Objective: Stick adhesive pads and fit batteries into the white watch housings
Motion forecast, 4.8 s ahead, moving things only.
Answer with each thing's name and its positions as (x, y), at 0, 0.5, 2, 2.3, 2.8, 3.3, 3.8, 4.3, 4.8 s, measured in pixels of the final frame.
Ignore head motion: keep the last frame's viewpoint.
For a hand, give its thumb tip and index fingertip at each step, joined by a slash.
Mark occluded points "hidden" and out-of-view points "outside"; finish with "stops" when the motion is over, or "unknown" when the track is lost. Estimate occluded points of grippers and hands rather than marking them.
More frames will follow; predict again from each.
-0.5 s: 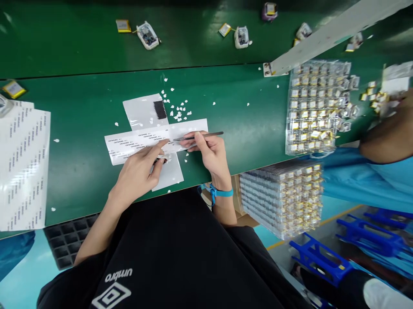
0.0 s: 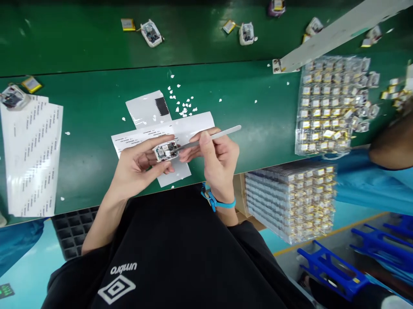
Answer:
metal tweezers: (210, 137) (204, 139) (218, 131) (187, 96) (191, 107) (190, 115) (190, 121) (190, 120) (225, 117)
white watch housing with battery: (166, 151) (164, 155) (161, 157) (161, 134) (165, 133) (160, 132) (160, 133) (160, 134) (137, 139)
printed white adhesive strip: (163, 134) (163, 134) (163, 134) (163, 134) (155, 141) stops
glossy sheet with black pads: (158, 139) (158, 139) (158, 139) (158, 139) (148, 145) stops
left hand: (175, 161)/(174, 138) (174, 167)/(172, 139) (162, 158)/(169, 142) (159, 132)/(167, 132) (160, 133)/(168, 132) (154, 133)/(160, 133) (155, 133)/(162, 133) (155, 132)/(162, 132) (137, 126)/(150, 123)
right hand: (203, 130)/(191, 141) (195, 135)/(182, 147) (214, 121)/(196, 132) (179, 97)/(176, 110) (182, 105)/(177, 119) (180, 117)/(172, 127) (179, 124)/(170, 126) (177, 122)/(169, 127) (214, 112)/(200, 117)

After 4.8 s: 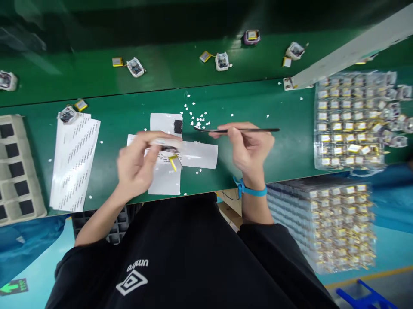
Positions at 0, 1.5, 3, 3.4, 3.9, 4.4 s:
metal tweezers: (239, 130) (195, 182) (224, 171) (220, 165) (196, 158) (193, 164)
white watch housing with battery: (165, 148) (162, 152) (52, 75) (51, 78) stops
white watch housing with battery: (135, 67) (135, 67) (135, 67) (112, 70) (172, 151) (168, 154)
left hand: (161, 136)/(172, 134) (167, 153)/(151, 158) (94, 72)/(65, 71) (134, 70)/(111, 65) (183, 154)/(181, 139) (177, 157)/(176, 144)
right hand: (229, 126)/(215, 130) (180, 180)/(176, 174) (211, 165)/(198, 162) (211, 162)/(195, 157) (182, 147)/(181, 144) (184, 156)/(176, 155)

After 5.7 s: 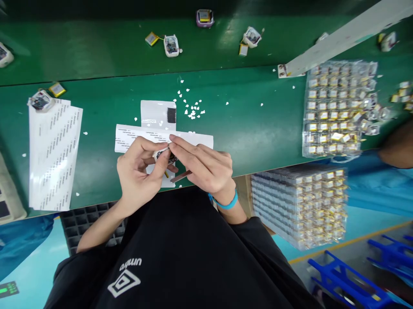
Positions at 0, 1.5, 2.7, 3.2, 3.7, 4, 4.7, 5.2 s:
metal tweezers: (182, 176) (200, 147) (213, 143) (211, 143) (211, 142) (213, 143) (199, 122) (202, 126)
white watch housing with battery: (165, 155) (164, 153) (175, 155) (175, 156) (173, 156) (174, 155) (166, 130) (169, 133)
left hand: (172, 152)/(167, 153) (166, 150)/(167, 147) (183, 167)/(181, 143) (182, 167)/(180, 144) (182, 166)/(179, 144) (182, 166)/(179, 143) (165, 132)/(169, 129) (166, 135)/(172, 133)
right hand: (184, 156)/(166, 148) (195, 140)/(187, 146) (207, 135)/(196, 147) (207, 135)/(193, 146) (204, 135)/(192, 147) (206, 136)/(193, 148) (190, 120)/(182, 127) (193, 125)/(184, 126)

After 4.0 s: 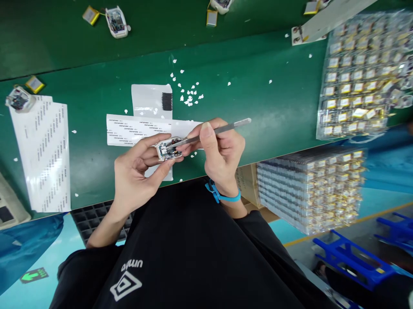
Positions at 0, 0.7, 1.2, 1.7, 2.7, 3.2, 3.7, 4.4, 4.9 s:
metal tweezers: (212, 133) (197, 109) (200, 113) (201, 117) (214, 114) (206, 150) (190, 163) (190, 161) (196, 143)
white watch housing with battery: (170, 149) (161, 121) (166, 122) (166, 128) (165, 129) (122, 101) (141, 127) (148, 125) (147, 122)
glossy sheet with black pads: (153, 133) (153, 133) (153, 133) (159, 139) (157, 142) stops
left hand: (179, 160)/(174, 135) (160, 124)/(164, 120) (161, 127)/(168, 124) (164, 131)/(170, 128) (161, 126)/(169, 124) (122, 104)/(122, 109) (147, 132)/(128, 139) (156, 126)/(137, 136) (158, 125)/(141, 129)
right hand: (203, 125)/(190, 140) (186, 107)/(178, 116) (190, 113)/(180, 115) (190, 117)/(181, 117) (203, 111)/(192, 116) (188, 152)/(177, 147) (172, 159)/(164, 158) (170, 159)/(163, 154) (181, 145)/(166, 140)

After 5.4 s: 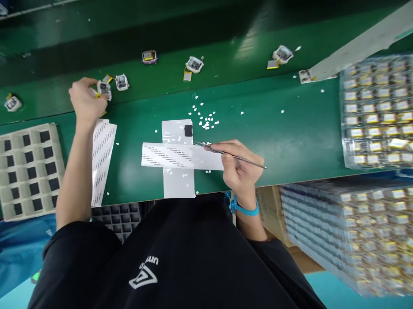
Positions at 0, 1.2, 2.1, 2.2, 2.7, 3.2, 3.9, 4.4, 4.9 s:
metal tweezers: (231, 156) (205, 158) (209, 164) (211, 164) (205, 175) (212, 161) (236, 152) (222, 161) (228, 158)
white watch housing with battery: (122, 82) (184, 152) (183, 157) (183, 157) (187, 163) (190, 160) (180, 161) (180, 168) (180, 165)
left hand: (120, 97)/(105, 89) (192, 148)/(190, 145) (188, 154)/(185, 154) (188, 155)/(186, 154) (193, 160)/(190, 158) (186, 163)/(183, 166) (183, 162)/(188, 160) stops
right hand: (221, 153)/(210, 147) (196, 151)/(194, 154) (205, 153)/(193, 152) (205, 153)/(194, 152) (209, 156)/(189, 155) (190, 157)/(187, 154) (242, 137)/(206, 147) (215, 150)/(204, 161) (227, 150)/(214, 159)

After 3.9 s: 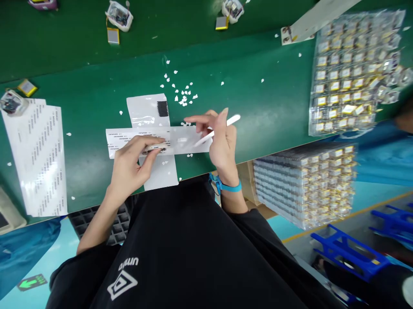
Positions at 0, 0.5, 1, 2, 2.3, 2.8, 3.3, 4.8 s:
metal tweezers: (216, 130) (202, 143) (208, 139) (215, 127) (212, 127) (211, 130) (208, 130) (195, 115)
white watch housing with battery: (156, 148) (157, 156) (156, 152) (174, 147) (172, 149) (170, 151) (170, 152) (160, 131)
left hand: (159, 149)/(164, 145) (162, 153)/(168, 144) (163, 150)/(166, 146) (182, 161)/(191, 131) (179, 161)/(188, 135) (174, 163)/(185, 140) (176, 164)/(188, 143) (160, 129)/(167, 124)
right hand: (222, 112)/(183, 128) (194, 131)/(183, 144) (206, 129)/(193, 141) (201, 120)/(190, 135) (199, 121)/(188, 137) (199, 124)/(187, 137) (201, 121)/(187, 137) (184, 114)/(176, 124)

